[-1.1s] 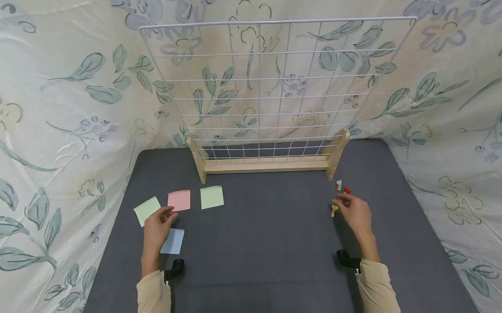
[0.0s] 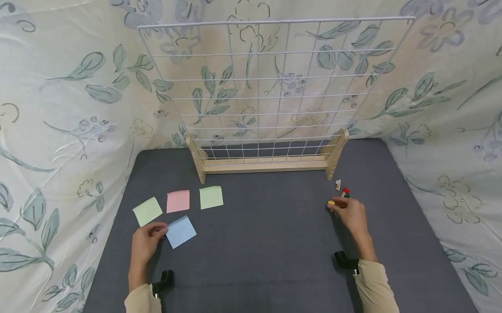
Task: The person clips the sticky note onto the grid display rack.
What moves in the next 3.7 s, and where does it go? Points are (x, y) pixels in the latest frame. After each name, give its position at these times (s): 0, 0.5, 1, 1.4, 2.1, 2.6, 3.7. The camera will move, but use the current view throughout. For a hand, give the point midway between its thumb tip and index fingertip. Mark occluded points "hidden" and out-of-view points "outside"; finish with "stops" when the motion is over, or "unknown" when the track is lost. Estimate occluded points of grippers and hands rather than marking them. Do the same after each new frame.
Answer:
blue sticky note: (181, 232) (188, 213) (194, 186) (193, 165) (197, 131) (189, 95) (183, 49)
yellow heart clothespin: (331, 205) (317, 192) (296, 166) (277, 146) (247, 109) (218, 68) (180, 14)
left hand: (166, 229) (176, 207) (182, 177) (180, 154) (183, 117) (172, 79) (163, 28)
right hand: (333, 202) (319, 188) (296, 162) (277, 145) (246, 106) (218, 61) (177, 2)

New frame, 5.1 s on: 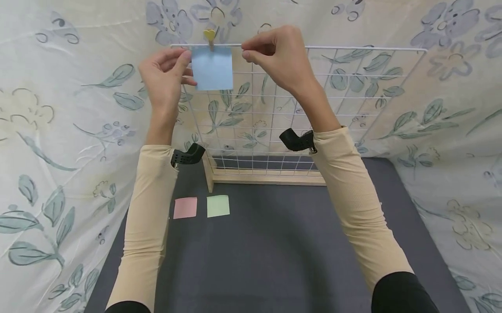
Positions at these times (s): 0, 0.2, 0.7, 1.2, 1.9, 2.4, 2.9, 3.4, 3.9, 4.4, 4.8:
green sticky note: (218, 206) (218, 206) (218, 206) (218, 206) (218, 206) (218, 206) (218, 206) (218, 206) (222, 204) (226, 191) (222, 188)
green heart clothespin: hidden hidden hidden (357, 216) (357, 216) (357, 216) (357, 216) (356, 212) (356, 212) (344, 197) (334, 188)
left hand: (191, 50) (192, 58) (194, 83) (192, 108) (196, 151) (199, 178) (205, 197) (209, 198) (210, 198) (212, 189) (213, 180)
right hand: (246, 49) (261, 66) (292, 96) (311, 117) (335, 151) (351, 175) (359, 210) (360, 215) (360, 211) (347, 196) (336, 185)

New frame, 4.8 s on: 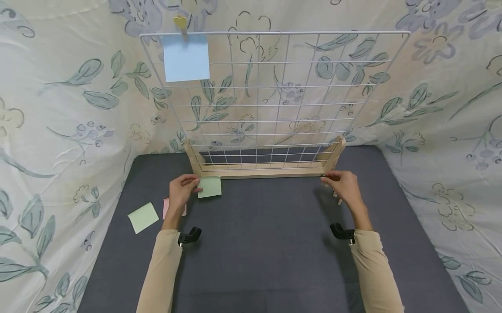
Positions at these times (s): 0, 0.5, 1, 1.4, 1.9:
green sticky note: (209, 187) (216, 179) (224, 169) (232, 157) (242, 136)
green heart clothespin: (322, 181) (310, 166) (299, 154) (290, 136) (284, 112)
left hand: (200, 179) (207, 169) (215, 159) (221, 144) (230, 122)
right hand: (325, 176) (312, 162) (300, 148) (292, 132) (286, 107)

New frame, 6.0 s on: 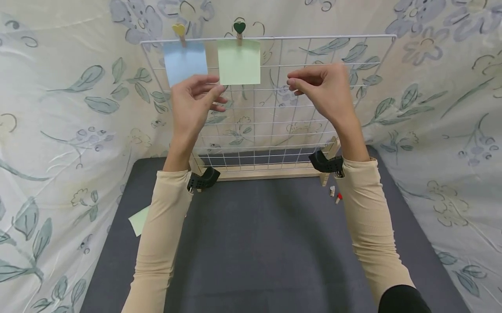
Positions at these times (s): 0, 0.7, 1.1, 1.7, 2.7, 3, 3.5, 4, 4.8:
left hand: (223, 84) (211, 119) (202, 138) (192, 159) (174, 190) (171, 196) (166, 203) (168, 205) (177, 199)
right hand: (292, 77) (306, 112) (315, 133) (324, 154) (336, 181) (345, 188) (344, 196) (342, 196) (342, 190)

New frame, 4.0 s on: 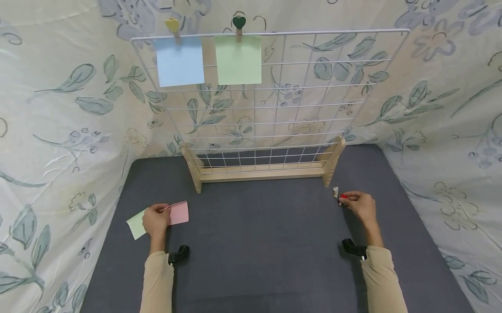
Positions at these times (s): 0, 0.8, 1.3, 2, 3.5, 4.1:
pink sticky note: (178, 213) (186, 206) (202, 202) (222, 189) (256, 152) (268, 140)
red heart clothespin: (342, 199) (341, 195) (328, 186) (321, 174) (312, 136) (311, 113)
left hand: (166, 208) (175, 202) (191, 196) (209, 180) (242, 140) (254, 125)
right hand: (346, 198) (346, 191) (331, 183) (322, 170) (311, 130) (310, 106)

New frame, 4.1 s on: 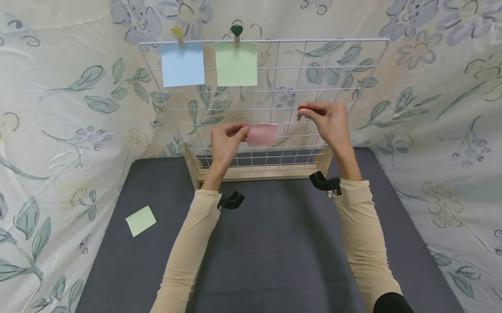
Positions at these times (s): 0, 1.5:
pink sticky note: (262, 135) (290, 73)
red heart clothespin: (300, 111) (304, 37)
left hand: (250, 125) (277, 57)
right hand: (301, 107) (308, 25)

